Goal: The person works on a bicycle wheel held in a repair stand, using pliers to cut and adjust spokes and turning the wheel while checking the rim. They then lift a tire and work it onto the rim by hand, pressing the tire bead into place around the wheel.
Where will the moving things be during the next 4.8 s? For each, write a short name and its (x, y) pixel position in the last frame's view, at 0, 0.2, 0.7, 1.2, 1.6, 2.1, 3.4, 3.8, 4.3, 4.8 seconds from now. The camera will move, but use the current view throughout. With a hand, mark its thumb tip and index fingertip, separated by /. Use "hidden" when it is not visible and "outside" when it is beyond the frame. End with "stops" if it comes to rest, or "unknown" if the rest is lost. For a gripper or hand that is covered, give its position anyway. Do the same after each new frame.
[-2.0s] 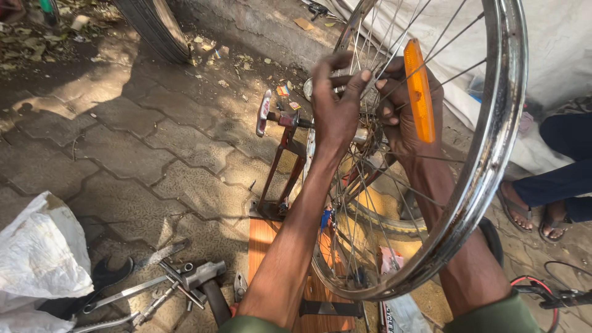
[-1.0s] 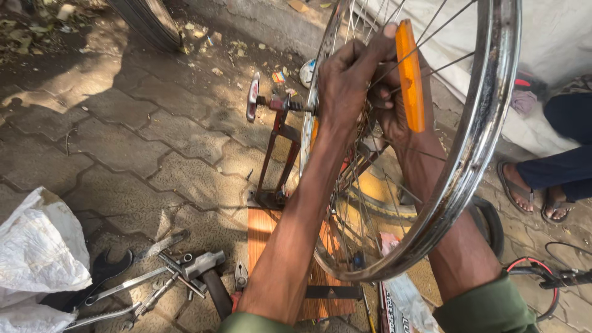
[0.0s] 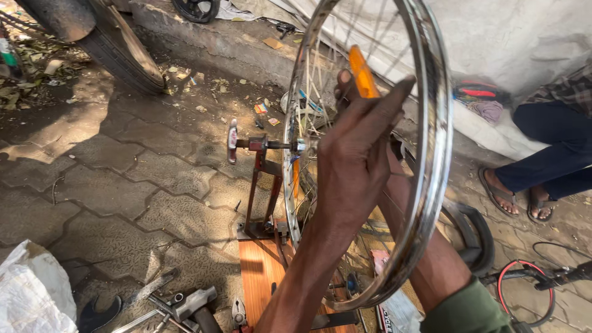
chrome spoked bicycle wheel: (365, 143) (367, 148) (384, 185) (387, 192) (386, 171) (364, 164) (366, 176) (367, 183) (366, 185) (364, 171)
left hand: (391, 118)/(406, 82) (394, 85)/(398, 68) unknown
right hand: (371, 107)/(355, 96) (376, 109)/(359, 98) (432, 128)/(411, 110) (334, 311)/(336, 300) (323, 319)/(316, 302) (422, 250)/(417, 239) (437, 153)/(428, 134) (438, 150)/(432, 143) (424, 130)/(420, 130) (433, 143)/(436, 98)

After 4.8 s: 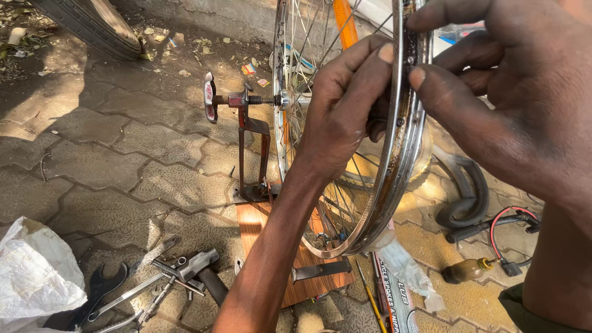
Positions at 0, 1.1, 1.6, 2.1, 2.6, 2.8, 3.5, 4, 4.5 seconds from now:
chrome spoked bicycle wheel: (352, 116) hidden (358, 151) (356, 148) (351, 158) (352, 158) (352, 136) (357, 102) (358, 108)
round metal spoke wrench: hidden hidden (392, 178) (394, 173) (391, 169) (388, 166) (388, 130) (386, 83) (377, 81)
right hand: (423, 77)/(426, 23) (324, 266)/(325, 259) (412, 183)/(394, 179) (384, 190)/(412, 164) (383, 184)/(416, 155) (379, 183)/(406, 146) (385, 152)/(389, 117) (374, 106)/(398, 72) (364, 115)/(370, 79)

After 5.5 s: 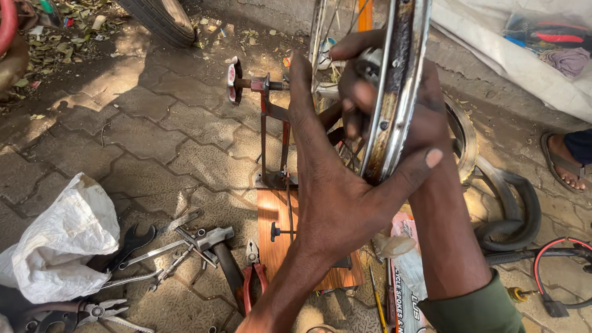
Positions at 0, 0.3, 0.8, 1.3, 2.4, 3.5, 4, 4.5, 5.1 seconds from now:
chrome spoked bicycle wheel: (370, 97) (373, 108) (377, 107) (380, 112) (371, 113) (368, 127) (367, 125) (367, 118) (367, 113)
round metal spoke wrench: (371, 67) (374, 77) (376, 58) (378, 68) (377, 58) (373, 72) (366, 75) (372, 74) (367, 88)
left hand: (429, 165)/(299, 75) (432, 163)/(316, 73) (432, 160)/(311, 74) (428, 164)/(319, 75) (350, 68)/(376, 80) (345, 59)/(368, 95) (340, 60)/(372, 80) (325, 65)/(368, 84) (346, 57)/(376, 100)
right hand: (356, 87)/(350, 52) (390, 86)/(388, 33) (383, 82)/(390, 41) (380, 86)/(377, 57) (371, 84)/(406, 65) (365, 96)/(389, 46) (363, 92)/(392, 52) (352, 90)/(393, 41) (358, 120)/(376, 61)

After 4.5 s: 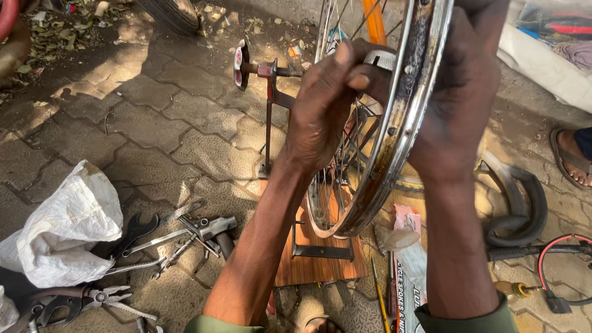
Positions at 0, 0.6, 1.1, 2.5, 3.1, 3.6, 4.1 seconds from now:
chrome spoked bicycle wheel: (375, 106) (374, 102) (375, 102) (374, 107) (372, 104) (374, 104) (367, 118)
round metal spoke wrench: (381, 60) (375, 75) (379, 74) (371, 86) (371, 91) (377, 81) (364, 79)
left hand: (332, 51)/(376, 72) (354, 42)/(384, 88) (362, 53)/(385, 75) (360, 56)/(383, 83) (361, 58)/(373, 94) (358, 56)/(376, 92) (341, 72)/(377, 71)
right hand: (359, 77)/(404, 25) (365, 108)/(386, 47) (374, 96)/(400, 54) (355, 100)/(390, 57) (359, 102)/(401, 57) (382, 98)/(388, 42) (361, 98)/(394, 89)

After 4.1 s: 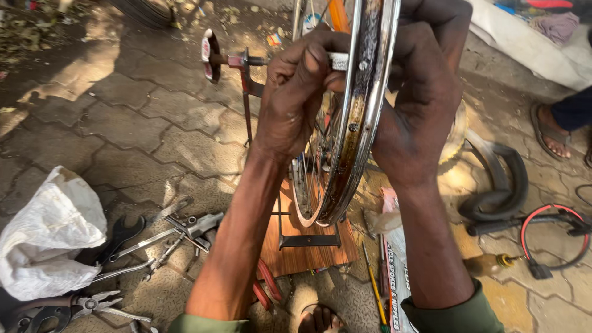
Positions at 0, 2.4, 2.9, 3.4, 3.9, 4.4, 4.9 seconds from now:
chrome spoked bicycle wheel: (344, 102) (337, 157) (329, 156) (336, 119) (331, 101) (341, 110) (361, 110)
round metal spoke wrench: (339, 62) hidden hidden hidden hidden (356, 203) hidden
left hand: (313, 55)/(351, 53) (344, 176)/(303, 177) (339, 180)/(310, 184) (339, 182)/(315, 186) (326, 199)/(324, 198) (288, 125)/(280, 132) (278, 59)/(271, 66)

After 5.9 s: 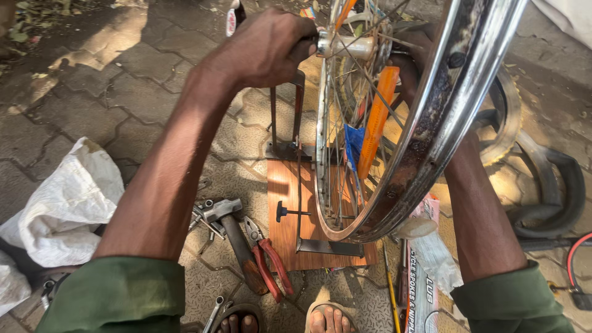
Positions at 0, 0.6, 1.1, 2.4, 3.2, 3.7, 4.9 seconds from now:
chrome spoked bicycle wheel: (402, 106) (397, 102) (386, 105) (379, 105) (355, 103) (360, 106) (365, 102)
left hand: (299, 46)/(296, 58) (305, 46)/(309, 42) outside/(243, 28) outside/(320, 15) (323, 31)/(315, 23) (324, 29)/(331, 4) (332, 33)/(319, 21)
right hand: (404, 70)/(407, 58) (414, 67)/(420, 55) (453, 11)/(436, 19) (456, 107)/(464, 94) (480, 11)/outside (470, 50)/(542, 7) (450, 52)/(511, 9)

